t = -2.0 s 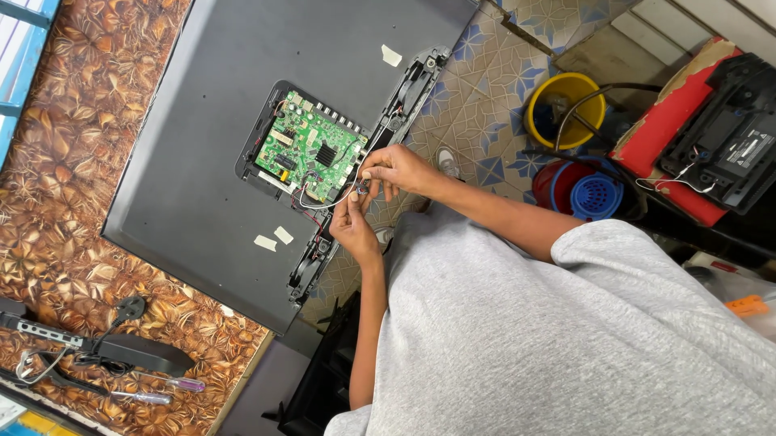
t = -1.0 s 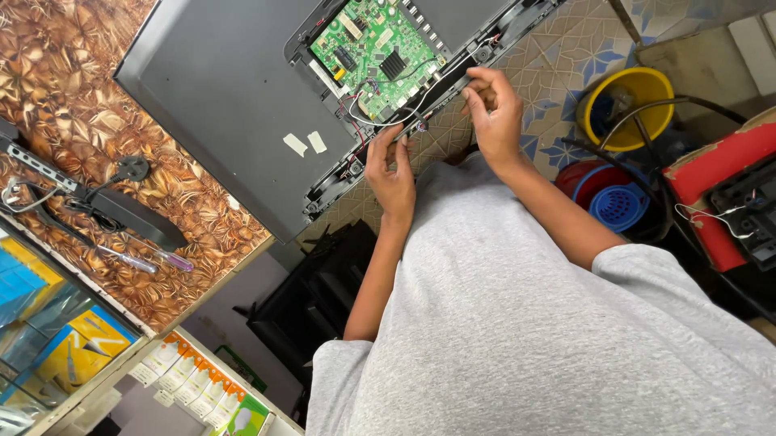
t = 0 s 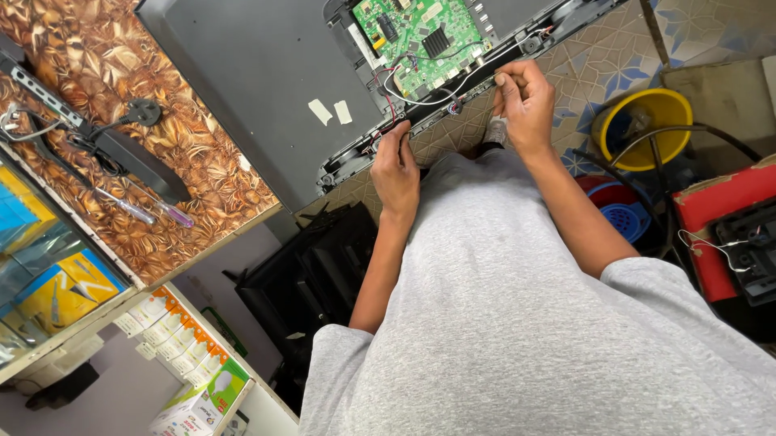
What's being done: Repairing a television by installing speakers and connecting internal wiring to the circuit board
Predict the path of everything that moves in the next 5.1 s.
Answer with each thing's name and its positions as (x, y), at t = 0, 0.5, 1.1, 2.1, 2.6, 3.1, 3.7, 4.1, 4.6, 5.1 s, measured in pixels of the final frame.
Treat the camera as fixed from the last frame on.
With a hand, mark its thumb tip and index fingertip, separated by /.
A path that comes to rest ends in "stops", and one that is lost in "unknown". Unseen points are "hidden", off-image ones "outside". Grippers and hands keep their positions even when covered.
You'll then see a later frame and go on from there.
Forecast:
left hand: (404, 138)/(409, 124) (409, 136)/(411, 126) (409, 137)/(418, 126) (411, 136)/(418, 122) (415, 136)/(417, 122) (418, 137)/(419, 122) (421, 137)/(423, 122) (427, 138)/(428, 125) (434, 142)/(435, 124) (422, 156)/(427, 138)
right hand: (499, 73)/(497, 77) (502, 73)/(500, 79) (497, 72)/(499, 74) (455, 99)/(463, 83) (447, 104)/(453, 80) (453, 86)/(458, 86) (446, 85)/(462, 86) (449, 84)/(463, 89) (474, 106)/(462, 95) (496, 106)/(481, 86)

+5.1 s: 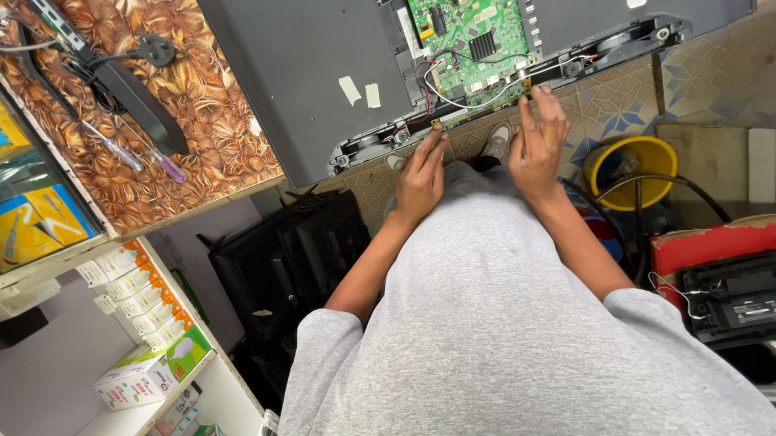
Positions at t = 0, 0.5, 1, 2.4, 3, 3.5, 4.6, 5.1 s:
long dark grey TV cover: (61, 18) (61, 18) (61, 18) (61, 18) (61, 18) (43, 50) hidden hidden
left hand: (442, 154)/(452, 136) (436, 156)/(449, 135) (431, 160)/(443, 143) (130, 68)/(76, 60) (115, 64)/(90, 68) (104, 82)/(85, 81) unknown
right hand: (525, 119)/(516, 97) (520, 116)/(510, 93) (518, 126)/(500, 113) (504, 140)/(500, 142) (504, 147)/(501, 150) (502, 150)/(499, 149) (453, 151)/(453, 152) (473, 140)/(467, 144)

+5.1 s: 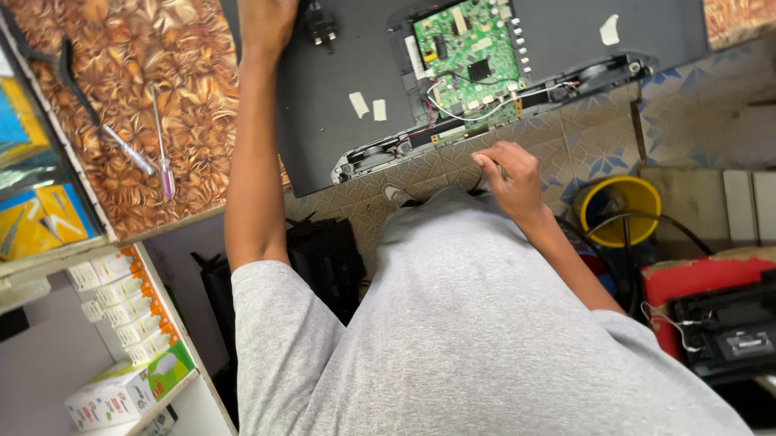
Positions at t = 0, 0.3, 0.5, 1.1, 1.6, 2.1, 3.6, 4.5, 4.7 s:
long dark grey TV cover: hidden (240, 6) (242, 7) (256, 13) stops
right hand: (477, 154)/(472, 159) (470, 159)/(468, 162) (477, 148)/(481, 134) (443, 143)/(435, 123) (440, 148)/(436, 126) (435, 148)/(433, 123) (521, 108)/(518, 99) stops

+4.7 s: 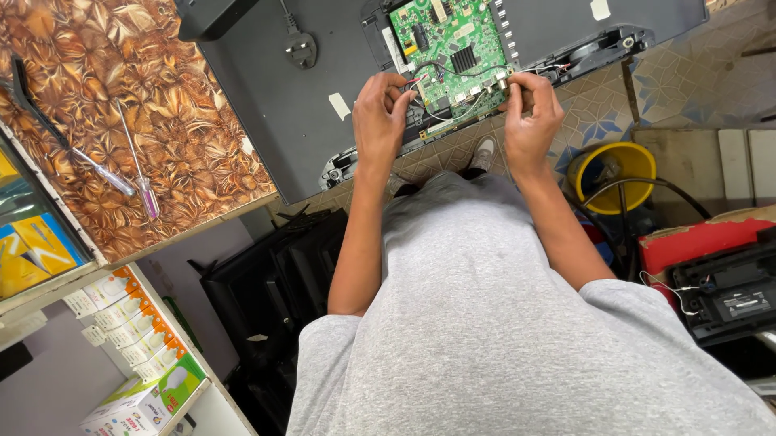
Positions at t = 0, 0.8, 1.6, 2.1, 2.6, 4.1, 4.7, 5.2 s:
long dark grey TV cover: (215, 15) (215, 15) (215, 15) outside outside (519, 159) (511, 159) (496, 181)
coiled black power cord with plug: (299, 45) (299, 45) hidden hidden (280, 33) (402, 162) (277, 160) (235, 229)
left hand: (414, 93)/(406, 89) (414, 95)/(407, 90) (326, 8)/(317, 1) unknown
right hand: (513, 85)/(509, 80) (524, 78)/(515, 75) (548, 120)/(531, 121) (545, 126)/(527, 134) (548, 116)/(530, 120) (551, 177)/(565, 185) (543, 172)/(554, 180) (525, 186)/(540, 184)

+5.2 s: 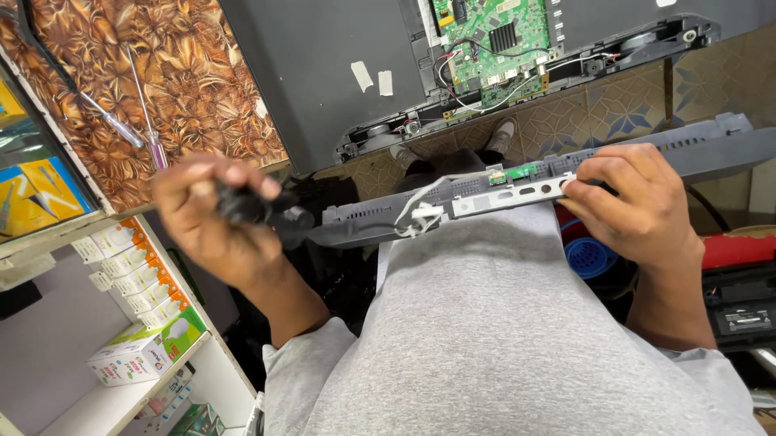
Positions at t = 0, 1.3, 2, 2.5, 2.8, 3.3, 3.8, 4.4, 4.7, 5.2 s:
long dark grey TV cover: (533, 188) (509, 212) (506, 210) (471, 239) (470, 240) (495, 241) (503, 219) (539, 148) (532, 143) (536, 133)
coiled black power cord with plug: (249, 203) (384, 175) (345, 175) (315, 237) (273, 268) (316, 236) (366, 246) (391, 217) (359, 218) (306, 120)
left hand: (219, 194)/(208, 181) (362, 152)/(378, 142) (310, 154)/(321, 139) (308, 201)/(331, 180) (396, 284)/(376, 239) (386, 271)/(379, 254) (398, 251)/(394, 231) (415, 216)/(421, 187) (398, 201)/(407, 192) (339, 64)/(344, 76)
right hand: (555, 187)/(572, 187) (488, 232)/(468, 198) (475, 236)/(471, 216) (461, 232)/(452, 219) (465, 235)/(447, 223) (469, 239)/(458, 232) (489, 201)/(470, 199) (502, 174)/(512, 127) (538, 146)/(543, 111) (552, 126)/(586, 109)

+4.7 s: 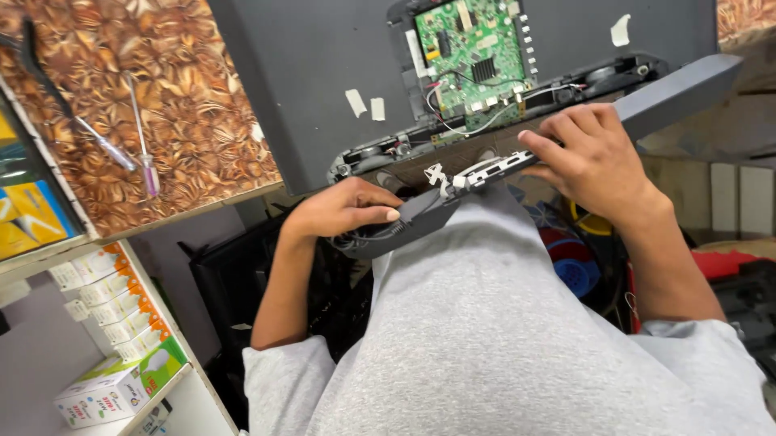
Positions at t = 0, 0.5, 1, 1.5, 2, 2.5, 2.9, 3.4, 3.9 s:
long dark grey TV cover: (521, 160) (524, 149) (509, 133) (504, 130) (487, 130) (491, 128) (494, 124) (507, 116) (502, 117)
coiled black power cord with plug: (358, 236) (310, 140) (357, 77) stops
left hand: (397, 218)/(404, 210) (345, 89)/(347, 100) (318, 75)/(308, 96) (299, 119)/(309, 121) (339, 209)/(363, 204) (401, 170)/(413, 171) (407, 157)/(415, 157) (407, 154)/(409, 160) (408, 153)/(430, 157)
right hand: (525, 165)/(529, 132) (537, 147)/(566, 132) (516, 131)/(537, 110) (521, 117)/(539, 98) (504, 123)/(527, 105) (487, 124)/(514, 104) (501, 121)/(517, 100) (616, 105)/(691, 45) (653, 96)/(665, 57)

